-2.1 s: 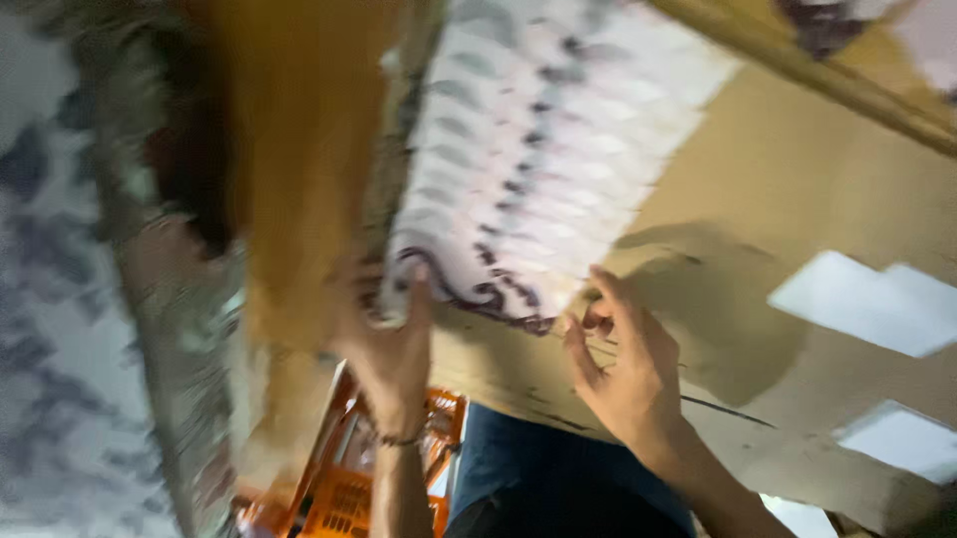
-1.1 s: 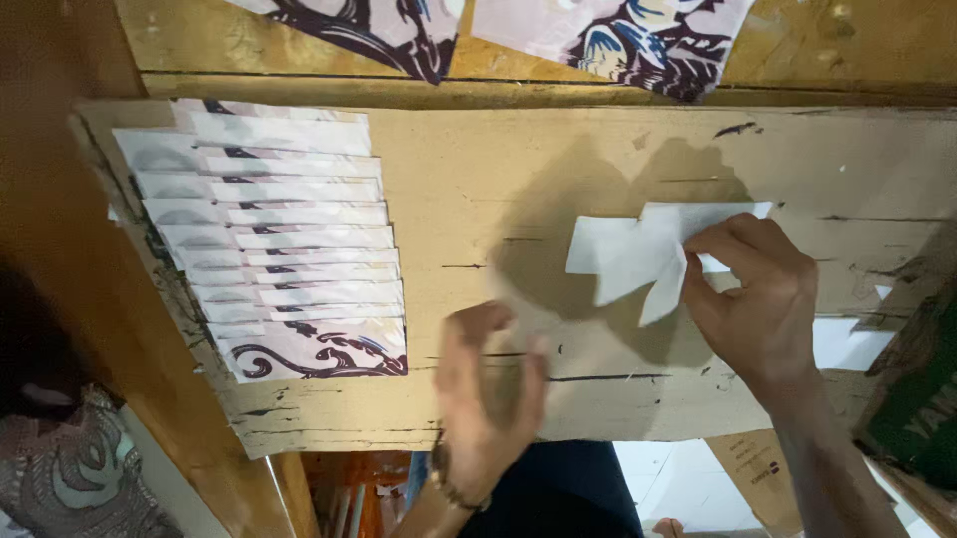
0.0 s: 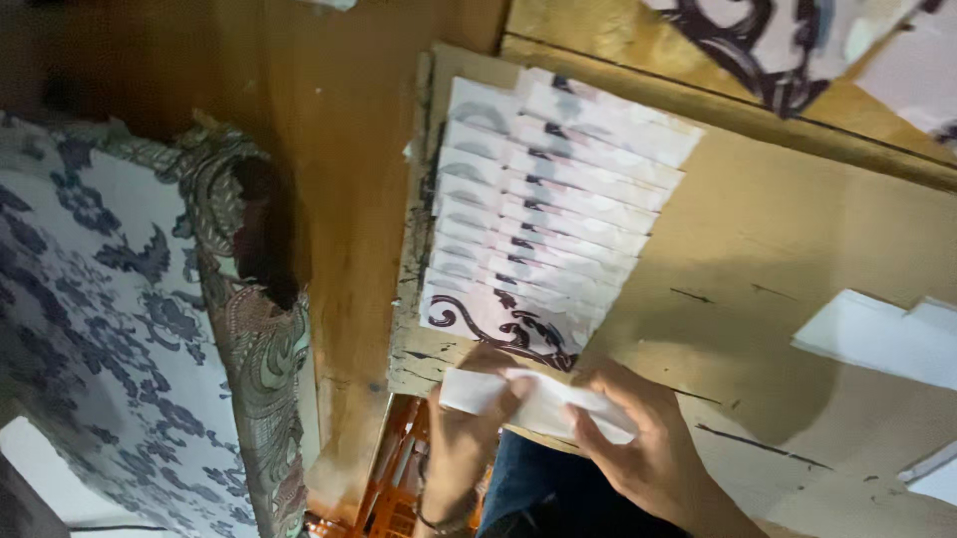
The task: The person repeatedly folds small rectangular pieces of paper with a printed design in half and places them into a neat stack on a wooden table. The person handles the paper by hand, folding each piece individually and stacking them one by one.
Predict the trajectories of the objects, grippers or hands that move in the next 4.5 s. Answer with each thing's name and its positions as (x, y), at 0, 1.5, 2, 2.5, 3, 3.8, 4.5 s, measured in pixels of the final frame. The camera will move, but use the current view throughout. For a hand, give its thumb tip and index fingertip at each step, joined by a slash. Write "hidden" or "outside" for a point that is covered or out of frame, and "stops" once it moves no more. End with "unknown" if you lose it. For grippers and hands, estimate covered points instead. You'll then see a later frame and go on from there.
thin white rectangular sheet: (535, 403) (490, 333) (490, 333) (490, 333) (490, 333) (490, 333) hidden
pink piece with purple swirl print: (740, 37) (740, 37) outside (824, 17) (686, 365) (515, 376) (477, 329)
left hand: (524, 387)/(517, 375) (431, 301)/(398, 283) (503, 301)/(482, 281) (535, 287)/(514, 264) (690, 393)/(673, 273) (452, 371)/(450, 362) (427, 337)/(397, 328)
right hand: (569, 413)/(578, 399) (764, 161)/(800, 119) (748, 46)/(760, 17) (878, 91)/(882, 75) (736, 413)/(752, 386) (559, 401)/(566, 371) (583, 373)/(598, 341)

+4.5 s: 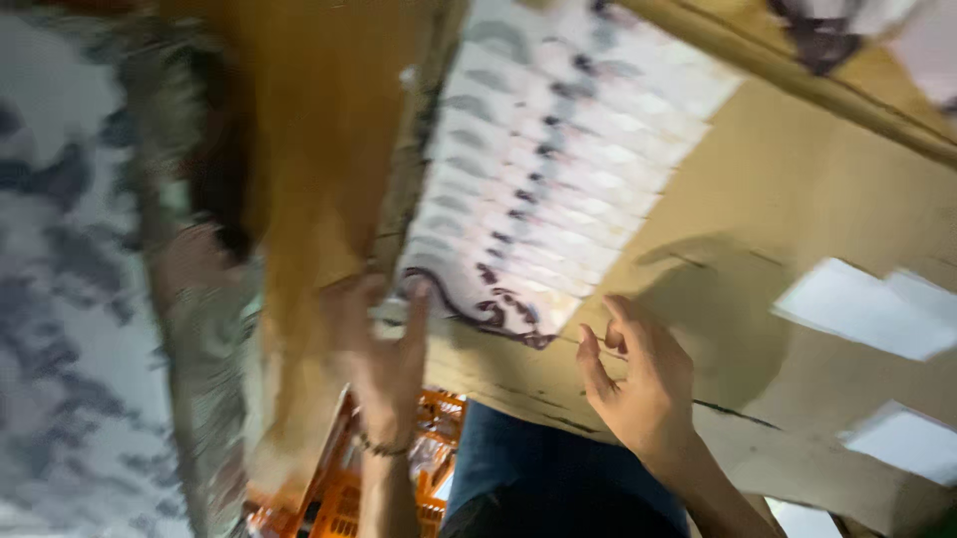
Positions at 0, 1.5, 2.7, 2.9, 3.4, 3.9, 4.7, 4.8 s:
thin white rectangular sheet: (860, 309) (858, 409) (495, 303) (501, 301) (477, 321) stops
left hand: (420, 290)/(386, 279) (877, 437)/(860, 384) (451, 294)/(421, 269) (453, 293)/(420, 266) (434, 289)/(383, 262) (536, 282)/(502, 254) (623, 260)/(592, 221) (624, 259)/(594, 221)
right hand: (593, 334)/(614, 300) (827, 428)/(870, 416) (554, 331)/(585, 279) (567, 320)/(586, 280) (654, 285)/(689, 255) outside outside outside

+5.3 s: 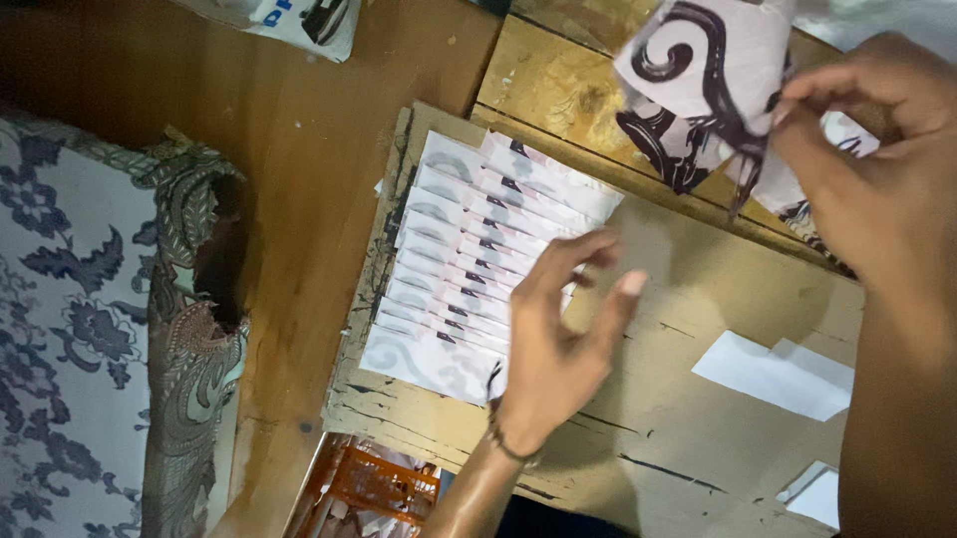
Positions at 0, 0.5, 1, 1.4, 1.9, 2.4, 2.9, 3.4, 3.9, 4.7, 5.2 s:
pink piece with purple swirl print: (715, 82) (686, 131) (696, 137) (530, 284) (464, 414) (456, 382) (424, 373) stops
thin white rectangular sheet: hidden hidden hidden hidden hidden hidden (767, 370) (767, 370) (811, 391) (794, 380) (766, 388)
left hand: (635, 278)/(613, 236) (719, 182)/(703, 174) (699, 171)/(701, 149) (522, 321)/(518, 279) (404, 406)/(390, 381) (386, 373)/(371, 358) (396, 364)/(371, 354) (566, 373)/(560, 350) (787, 396)/(774, 359) (768, 396)/(778, 373) (757, 385)/(771, 364)
right hand: (790, 118)/(784, 110) (743, 181)/(743, 173) (710, 240)/(722, 235) (580, 350)/(567, 325) (495, 420)/(493, 392) (505, 386)/(505, 355) (761, 375)/(785, 354) (811, 387)/(813, 384) (809, 397)/(811, 390) (804, 394)/(809, 392) (755, 419)/(757, 395)

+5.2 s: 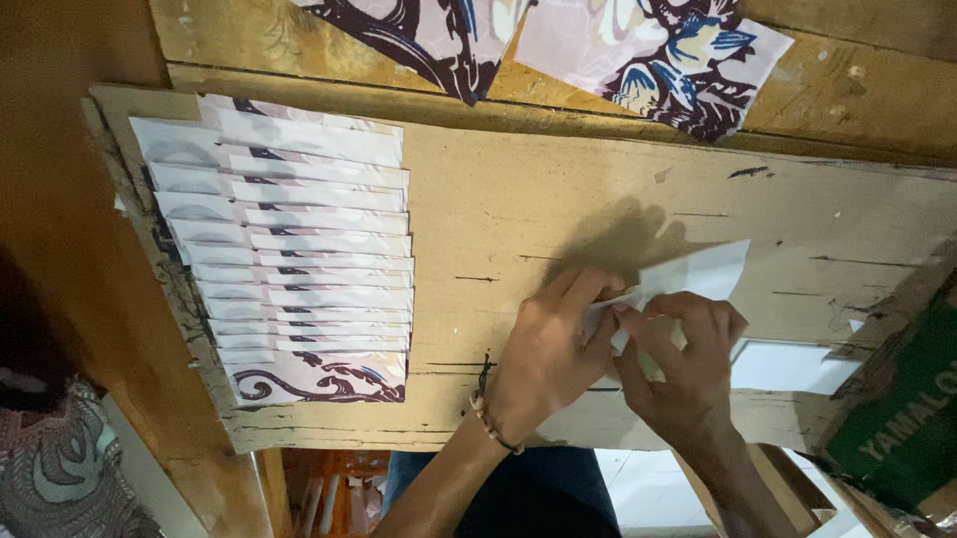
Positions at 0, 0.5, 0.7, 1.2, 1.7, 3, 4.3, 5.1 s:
thin white rectangular sheet: (628, 309) (767, 387) (665, 377) (368, 415) (311, 418) (303, 422) stops
pink piece with purple swirl print: (434, 37) (434, 37) (434, 37) hidden hidden outside (391, 185) (322, 493)
left hand: (613, 313)/(618, 287) (595, 315)/(608, 269) (637, 431)/(644, 324) (388, 425)/(378, 400) (278, 431)/(260, 419) (285, 389)/(217, 390) (331, 283)/(328, 219) (290, 491)/(281, 478)
right hand: (637, 336)/(629, 313) (748, 369)/(756, 375) (685, 403)/(692, 396) (419, 451)/(408, 379) (358, 407)/(333, 372) (412, 83)/(406, 16) (464, 304)/(461, 279) (337, 532)/(334, 517)

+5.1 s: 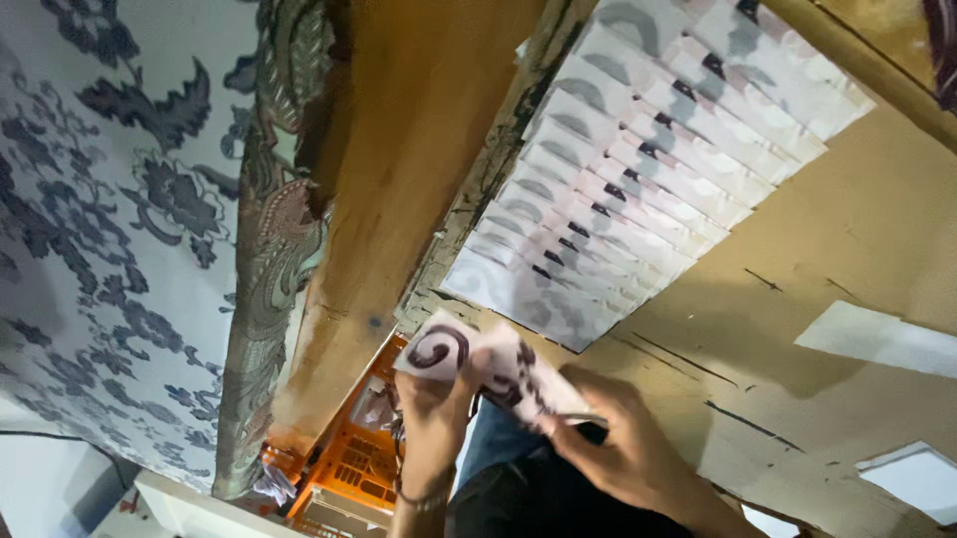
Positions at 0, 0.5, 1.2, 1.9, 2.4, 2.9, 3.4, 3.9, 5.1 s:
pink piece with purple swirl print: (490, 371) (518, 317) (515, 308) (515, 308) (515, 308) (515, 308) (515, 308) hidden hidden
thin white rectangular sheet: (879, 338) (879, 338) (879, 338) (946, 377) outside (862, 417) (644, 412) (526, 346) (687, 482)
left hand: (484, 354)/(474, 338) (477, 300)/(451, 282) (547, 296)/(530, 274) (879, 384)/(900, 336) (850, 414)/(889, 398) (762, 436)/(829, 418) (566, 388)/(575, 332) (467, 313)/(453, 276) (536, 323)/(506, 298)
right hand: (539, 414)/(536, 399) (574, 349)/(590, 366) (947, 405)/outside outside outside (882, 431)/(929, 376) (685, 410)/(695, 378) (574, 344)/(582, 318) outside

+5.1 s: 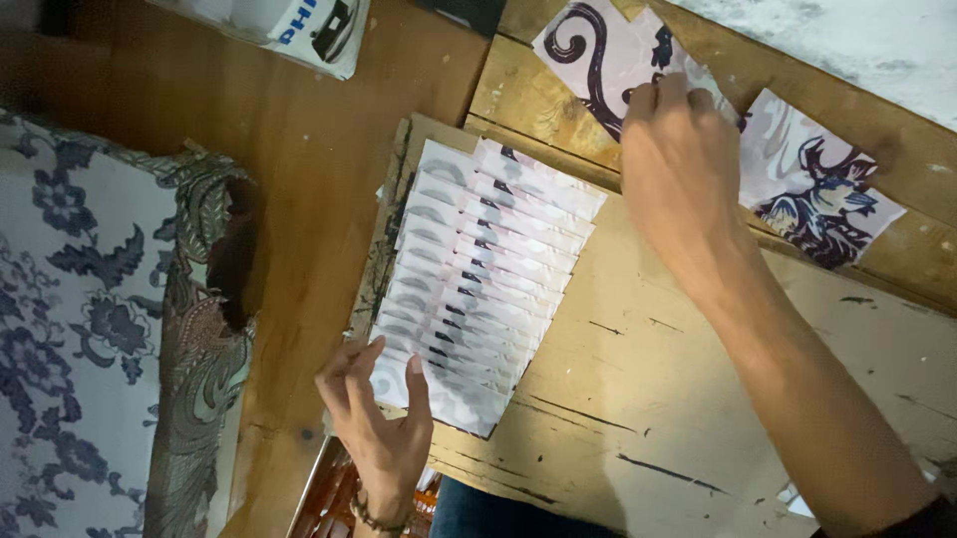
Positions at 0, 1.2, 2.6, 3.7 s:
pink piece with purple swirl print: (631, 67) (622, 94) (477, 337) (437, 396)
left hand: (414, 363)/(380, 342) (652, 136)/(627, 127) (469, 326)/(453, 261) (380, 384)/(356, 359)
right hand: (644, 142)/(653, 107) (695, 153)/(692, 128) (526, 382)/(508, 362) (489, 411)/(495, 376)

